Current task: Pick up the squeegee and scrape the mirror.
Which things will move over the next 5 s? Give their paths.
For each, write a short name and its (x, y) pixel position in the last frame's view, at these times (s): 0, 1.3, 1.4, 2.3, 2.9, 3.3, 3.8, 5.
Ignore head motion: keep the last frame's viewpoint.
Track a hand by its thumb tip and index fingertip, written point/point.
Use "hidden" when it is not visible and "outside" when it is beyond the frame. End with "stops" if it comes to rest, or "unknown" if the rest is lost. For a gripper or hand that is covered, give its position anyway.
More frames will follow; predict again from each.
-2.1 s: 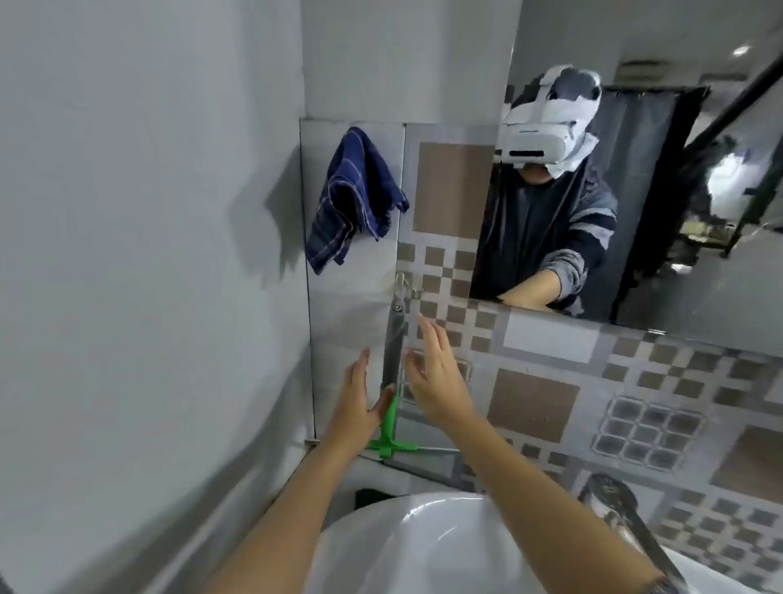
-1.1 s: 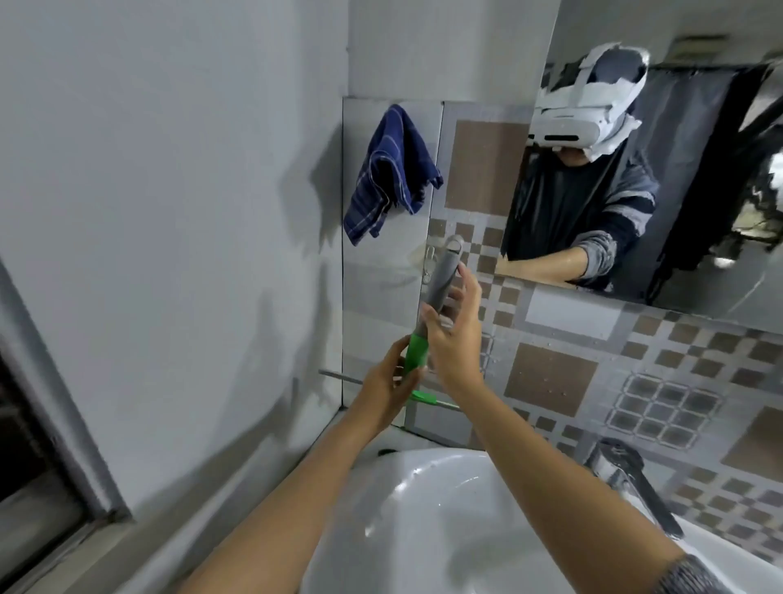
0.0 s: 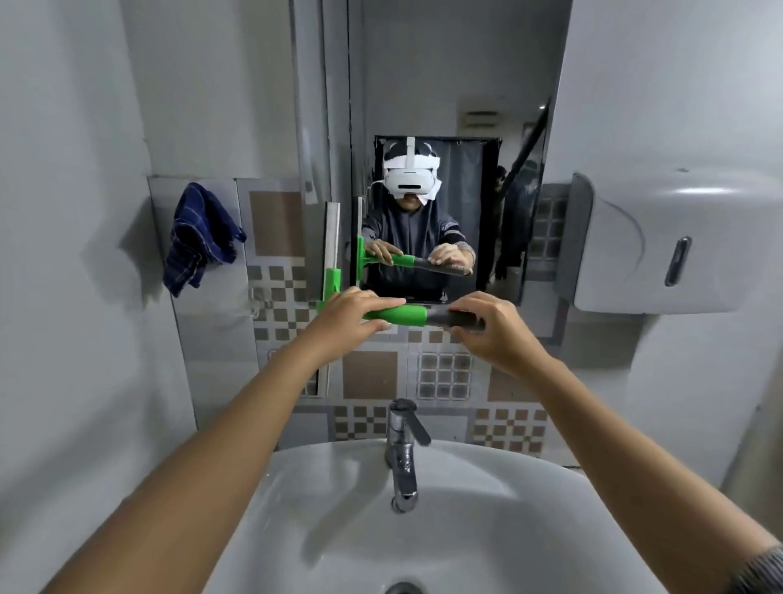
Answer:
green and grey squeegee: (399, 315) outside outside outside outside outside (518, 35) (400, 98)
left hand: (391, 317)/(404, 288) (355, 150)/(330, 112) (354, 152)/(329, 113) (354, 151)/(332, 113) (358, 152)/(330, 113) (358, 151)/(332, 115) (357, 150)/(332, 113) (347, 191)/(329, 147)
right hand: (453, 331)/(445, 309) outside outside outside (528, 6)/outside (536, 26)/(537, 21) (527, 64)/(527, 69) (391, 111)/(401, 132)

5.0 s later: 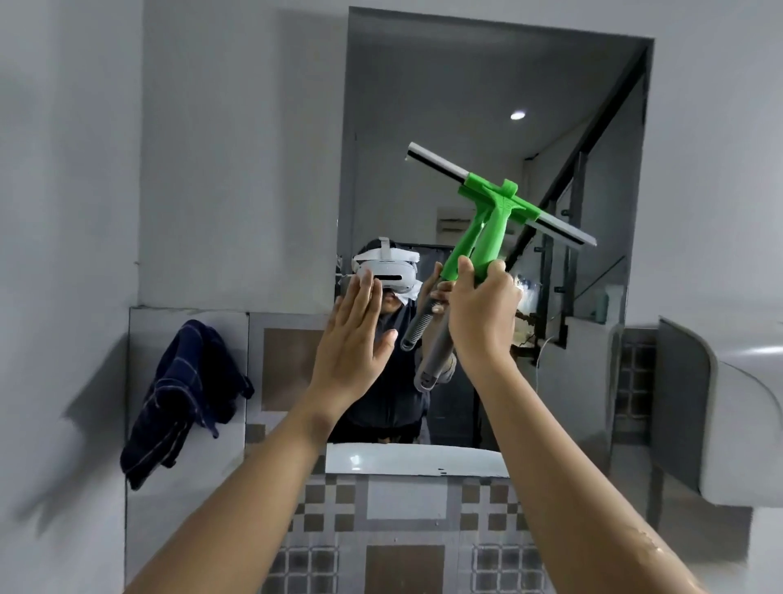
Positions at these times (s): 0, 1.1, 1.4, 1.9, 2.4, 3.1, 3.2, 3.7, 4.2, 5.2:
green and grey squeegee: (489, 240) (450, 265) (473, 268) (529, 271) (591, 281) (591, 320) (587, 328) (532, 346) (460, 327) (447, 329)
left hand: (392, 331)/(374, 280) (393, 374)/(370, 327) (400, 381)/(377, 334) (398, 376)/(371, 331) (401, 375)/(370, 329) (393, 381)/(369, 330) (393, 382)/(369, 331) (392, 382)/(369, 332) (383, 395)/(368, 344) (390, 414)/(369, 365)
right hand: (468, 251)/(473, 272) (459, 294)/(477, 264) (490, 292)/(505, 260) (552, 293)/(560, 260) (617, 312)/(623, 287) (595, 354)/(613, 328) (585, 359)/(604, 339) (508, 363)/(506, 385) (435, 342)/(445, 355) (449, 357)/(474, 330)

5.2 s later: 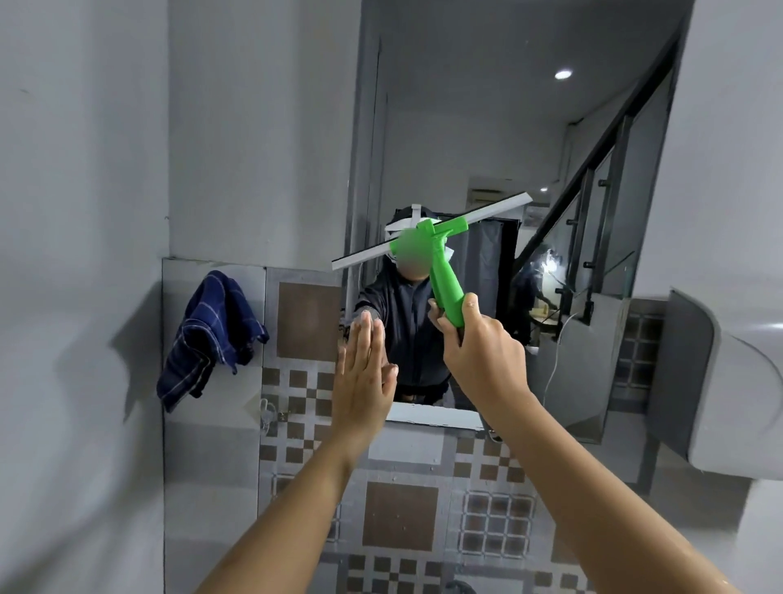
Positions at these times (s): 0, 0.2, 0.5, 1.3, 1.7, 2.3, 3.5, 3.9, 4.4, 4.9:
green and grey squeegee: (447, 289) (451, 284) (464, 286) (523, 289) (555, 300) (574, 331) (558, 397) (519, 402) (451, 419) (419, 440)
left hand: (392, 368)/(374, 320) (395, 375)/(375, 326) (397, 374)/(377, 329) (397, 375)/(374, 332) (402, 375)/(375, 331) (398, 379)/(376, 333) (387, 371)/(374, 327) (365, 286)/(361, 247) stops
right hand: (446, 314)/(473, 291) (455, 315)/(479, 285) (472, 312)/(490, 278) (547, 308)/(551, 269) (582, 322)/(586, 288) (587, 361)/(605, 325) (544, 418)/(550, 432) (495, 412)/(492, 439) (425, 437)/(425, 456) (397, 463)/(414, 462)

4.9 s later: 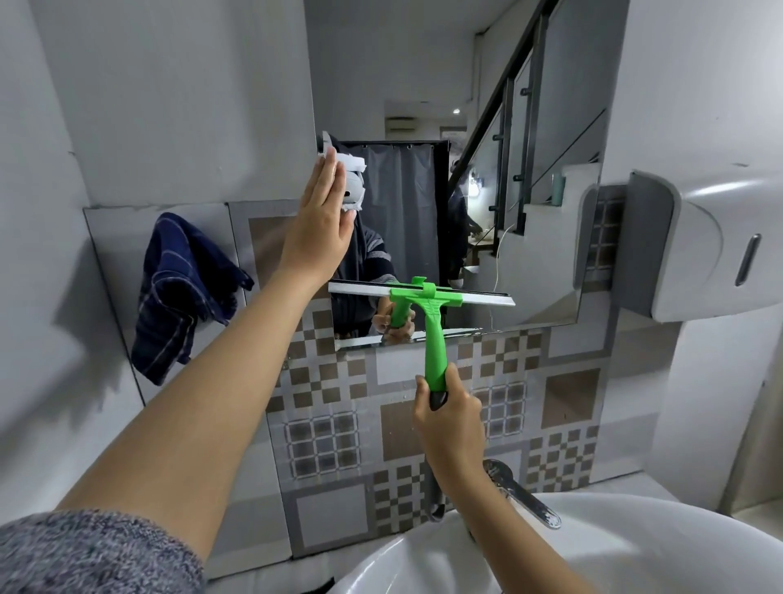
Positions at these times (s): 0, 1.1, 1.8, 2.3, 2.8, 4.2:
green and grey squeegee: (436, 352) (532, 351) (570, 378) (596, 404) (561, 381) (281, 482)
left hand: (349, 205)/(337, 156) (381, 290)/(352, 253) (388, 303)/(358, 266) (449, 341)/(435, 308) (517, 388)/(529, 343) (295, 491)/(273, 448)
right hand: (420, 377)/(434, 373) (543, 386)/(548, 353) (575, 408)/(582, 385) (600, 430)/(607, 413) (573, 391)/(554, 347) (272, 427)/(299, 348)

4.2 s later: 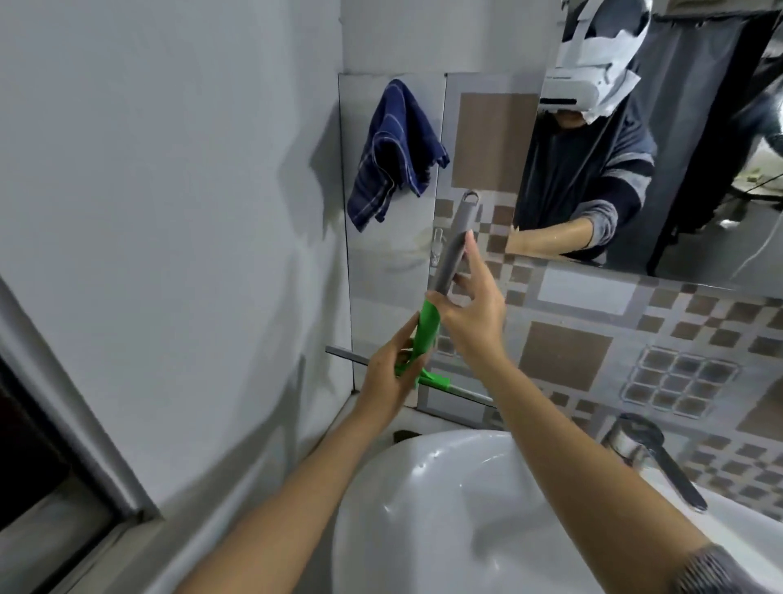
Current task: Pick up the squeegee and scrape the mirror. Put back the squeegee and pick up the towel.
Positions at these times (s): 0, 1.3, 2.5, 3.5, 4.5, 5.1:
green and grey squeegee: (427, 328) (413, 364) (425, 356) stops
blue plaid towel: (394, 151) (394, 151) (400, 147) (426, 118) (547, 295) (549, 315)
left hand: (435, 347)/(427, 308) (417, 382)/(407, 347) (394, 121)/(386, 106) (449, 77)/(391, 30) (572, 238)/(594, 198) (531, 251)/(548, 228)
right hand: (430, 292)/(472, 232) (412, 341)/(438, 290) (427, 134)/(424, 115) outside (640, 264)/(612, 247) (613, 275)/(609, 246)

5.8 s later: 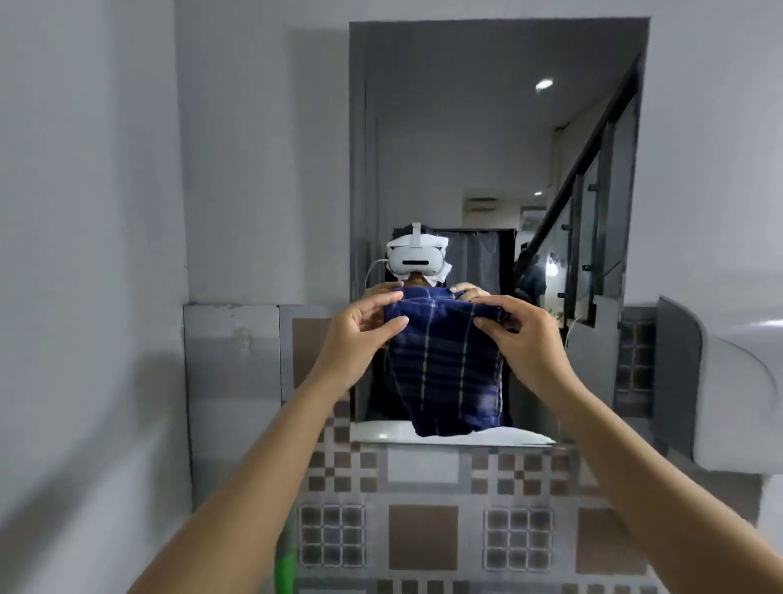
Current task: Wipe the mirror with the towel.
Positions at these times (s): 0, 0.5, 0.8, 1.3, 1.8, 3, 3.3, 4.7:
blue plaid towel: (444, 364) (418, 134) (426, 141) (429, 150) (420, 148) (579, 116) (508, 146) (458, 210)
left hand: (408, 323)/(406, 293) (385, 94)/(379, 60) (389, 110)/(380, 77) (403, 124)/(385, 82) (394, 130)/(383, 89) (396, 211)/(370, 163) (407, 266)/(386, 216) (406, 324)/(383, 281)
right hand: (476, 325)/(469, 308) (449, 85)/(442, 73) (455, 94)/(444, 84) (453, 99)/(451, 84) (409, 121)/(418, 88) (548, 87)/(601, 56) (475, 121)/(527, 96) (423, 203)/(460, 169)

